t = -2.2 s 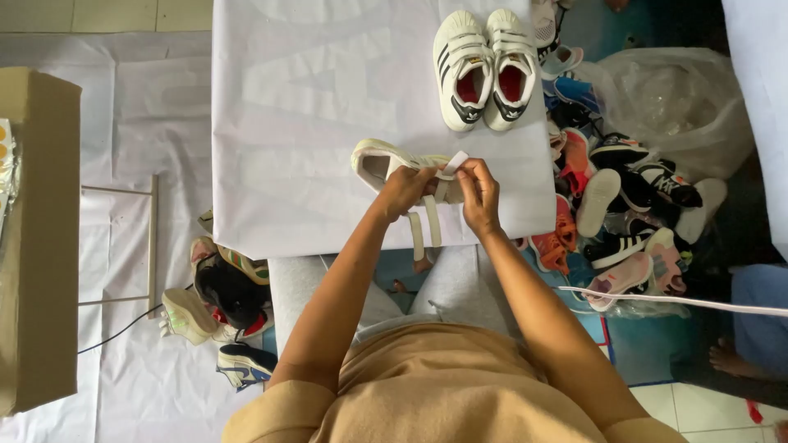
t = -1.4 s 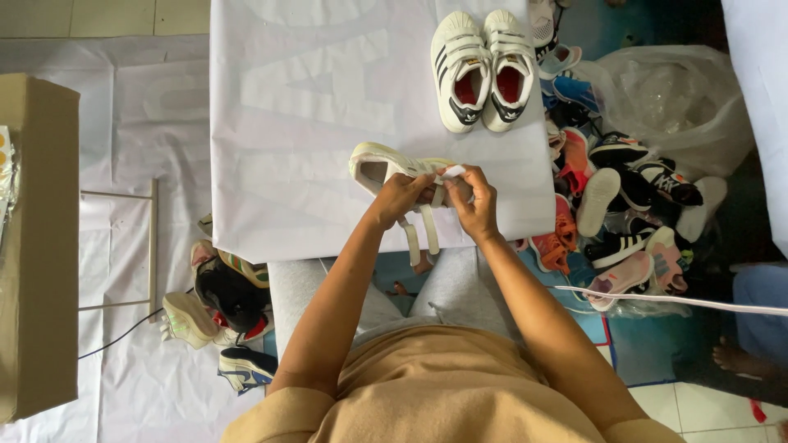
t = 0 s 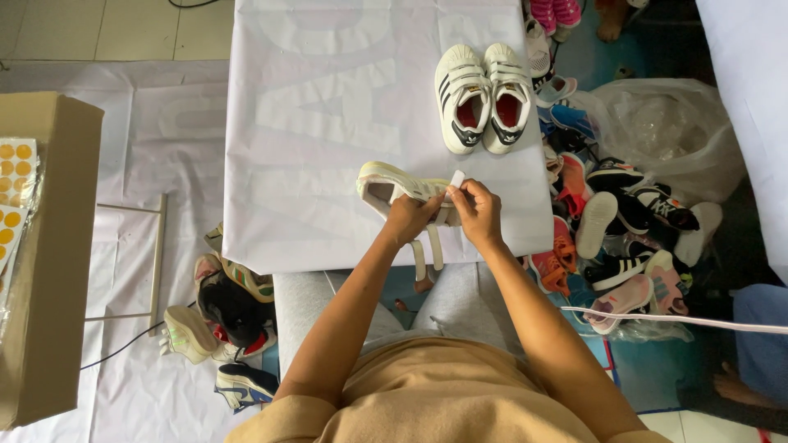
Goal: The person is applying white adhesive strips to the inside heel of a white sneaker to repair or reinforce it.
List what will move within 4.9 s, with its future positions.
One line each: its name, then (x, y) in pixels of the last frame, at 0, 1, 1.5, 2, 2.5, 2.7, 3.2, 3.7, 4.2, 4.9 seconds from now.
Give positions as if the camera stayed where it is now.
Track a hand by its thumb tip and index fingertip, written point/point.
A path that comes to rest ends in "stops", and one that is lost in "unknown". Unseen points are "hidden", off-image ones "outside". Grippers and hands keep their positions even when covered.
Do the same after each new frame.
left hand: (446, 196)/(436, 210) (444, 206)/(437, 215) (444, 207)/(436, 216) (443, 203)/(436, 212) (442, 202)/(437, 208) (446, 200)/(441, 210) (447, 212)/(436, 220) (444, 206)/(437, 222) (440, 211)/(436, 176) (401, 193)/(392, 172)
right hand: (447, 188)/(454, 199) (447, 186)/(454, 197) (449, 187)/(455, 196) (448, 192)/(455, 194) (457, 184)/(456, 193) (457, 184)/(454, 193) (458, 189)/(457, 200) (450, 179)/(448, 189) (428, 186)/(444, 168) (429, 174)/(427, 148)

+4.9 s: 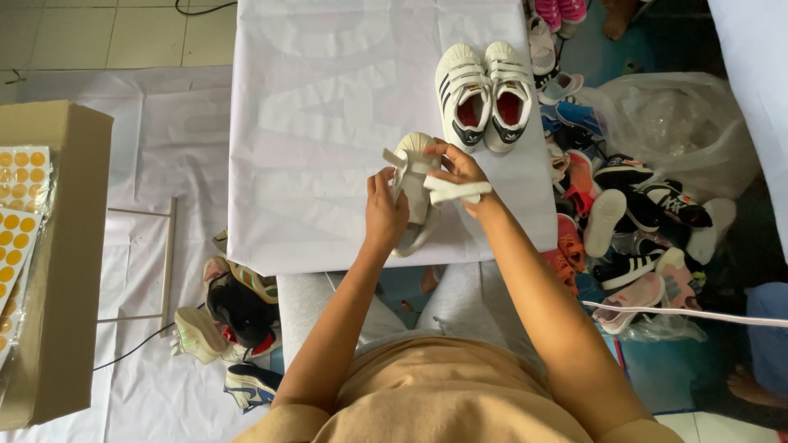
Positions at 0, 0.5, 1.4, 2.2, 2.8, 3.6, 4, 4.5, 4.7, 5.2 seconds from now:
white sneaker with long velcro straps: (412, 193) (410, 194) (409, 203) (406, 206) (407, 207) (405, 209) (404, 208) (405, 208) (406, 208) (412, 211)
left hand: (402, 195)/(393, 174) (356, 225)/(350, 211) (388, 201)/(381, 171) (386, 205)/(380, 176) (384, 207)/(383, 174) (387, 193)/(378, 173) (381, 184)/(376, 180) (371, 179)/(376, 175) (370, 181)/(378, 174) (389, 189)/(384, 179)
right hand: (429, 176)/(427, 150) (376, 192)/(371, 181) (408, 178)/(405, 167) (402, 180)/(400, 169) (393, 183)/(398, 171) (389, 188)/(391, 174) (387, 187)/(390, 173) (389, 186)/(387, 172) (388, 186)/(385, 171) (397, 189)/(391, 172)

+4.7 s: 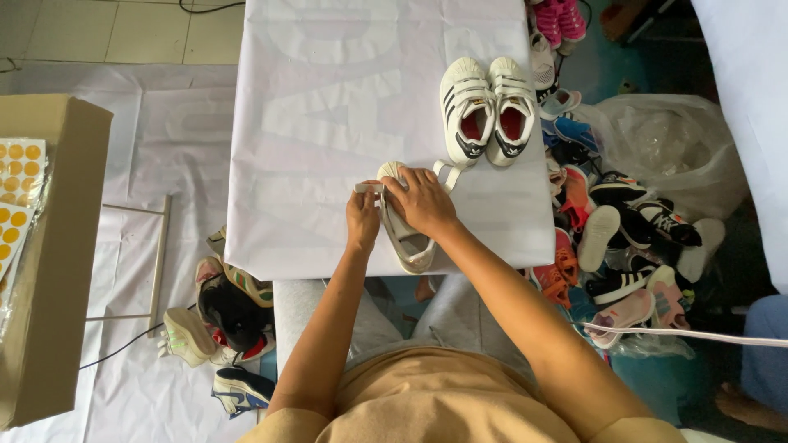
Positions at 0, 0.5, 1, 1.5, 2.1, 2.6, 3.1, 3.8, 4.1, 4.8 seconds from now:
white sneaker with long velcro straps: (406, 218) (412, 221) (404, 234) (402, 223) (422, 203) stops
left hand: (371, 190)/(379, 183) (391, 198)/(386, 188) (381, 226)/(376, 217) (381, 222)/(376, 219) (392, 205)/(399, 204) (390, 210)/(396, 206) (390, 212)/(391, 204) stops
right hand: (390, 196)/(388, 181) (399, 199)/(394, 182) (388, 223)/(388, 218) (396, 224)/(396, 223) (410, 198)/(410, 198) (399, 212)/(408, 214) (393, 207)/(404, 214) (398, 204)/(402, 211) (393, 207)/(400, 214) (397, 206)/(409, 222)

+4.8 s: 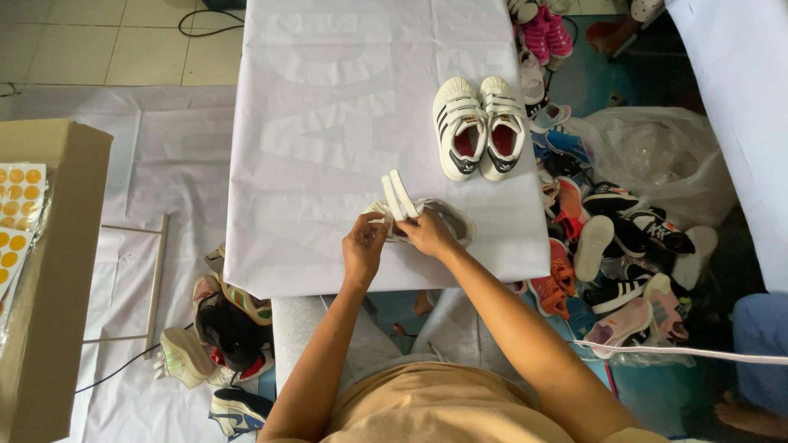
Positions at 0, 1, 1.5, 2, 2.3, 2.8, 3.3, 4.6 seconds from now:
left hand: (386, 228)/(383, 221) (390, 228)/(390, 219) (386, 226)/(386, 223) (385, 225)/(385, 224) (385, 225)/(385, 227) (388, 235)/(385, 235) (391, 239)/(388, 230) (387, 237)/(383, 241)

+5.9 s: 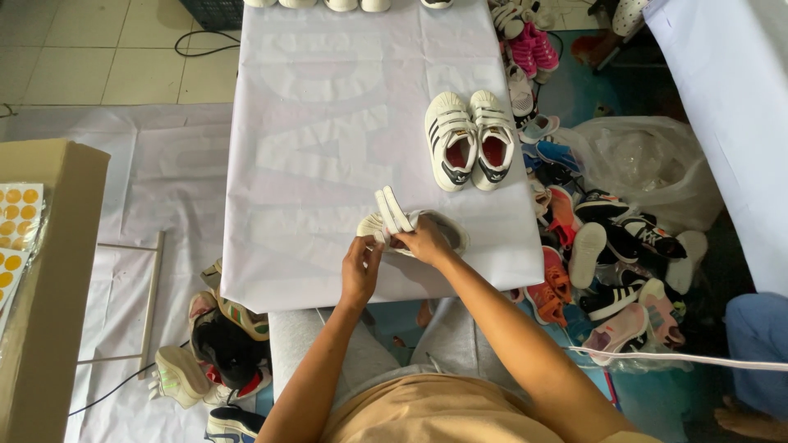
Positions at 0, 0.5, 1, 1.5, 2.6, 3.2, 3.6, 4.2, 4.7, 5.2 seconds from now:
left hand: (381, 244)/(376, 244) (377, 243)/(379, 250) (381, 241)/(379, 250) (386, 240)/(376, 240) (384, 239)/(379, 225) stops

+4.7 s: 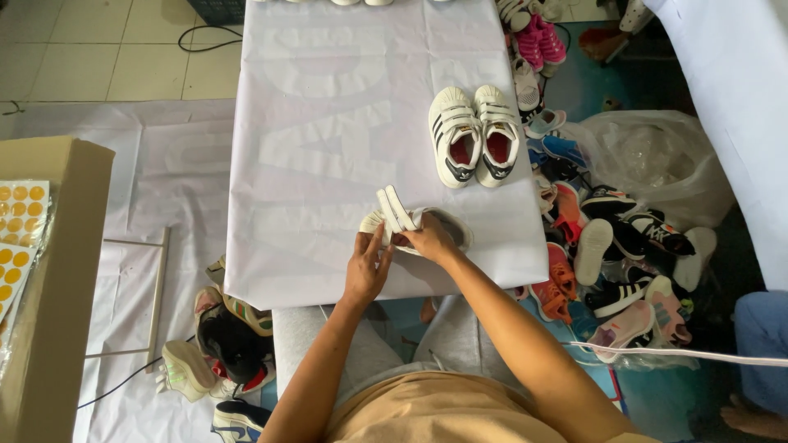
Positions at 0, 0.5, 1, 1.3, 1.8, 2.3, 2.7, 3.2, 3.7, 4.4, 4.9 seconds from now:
white sneaker with long velcro straps: (415, 230) (414, 230) (415, 231) (415, 228) (414, 230) (413, 229) (415, 231) (416, 232) (416, 231) (417, 230) (425, 244)
left hand: (391, 249)/(383, 224) (390, 245)/(384, 225) (390, 226)/(386, 216) (390, 225)/(389, 218) (390, 227)/(391, 224) (393, 220)/(389, 215) (390, 227)/(388, 212) (393, 234)/(385, 214) (395, 227)/(386, 212) (396, 227)/(387, 215) (403, 225)/(405, 213)

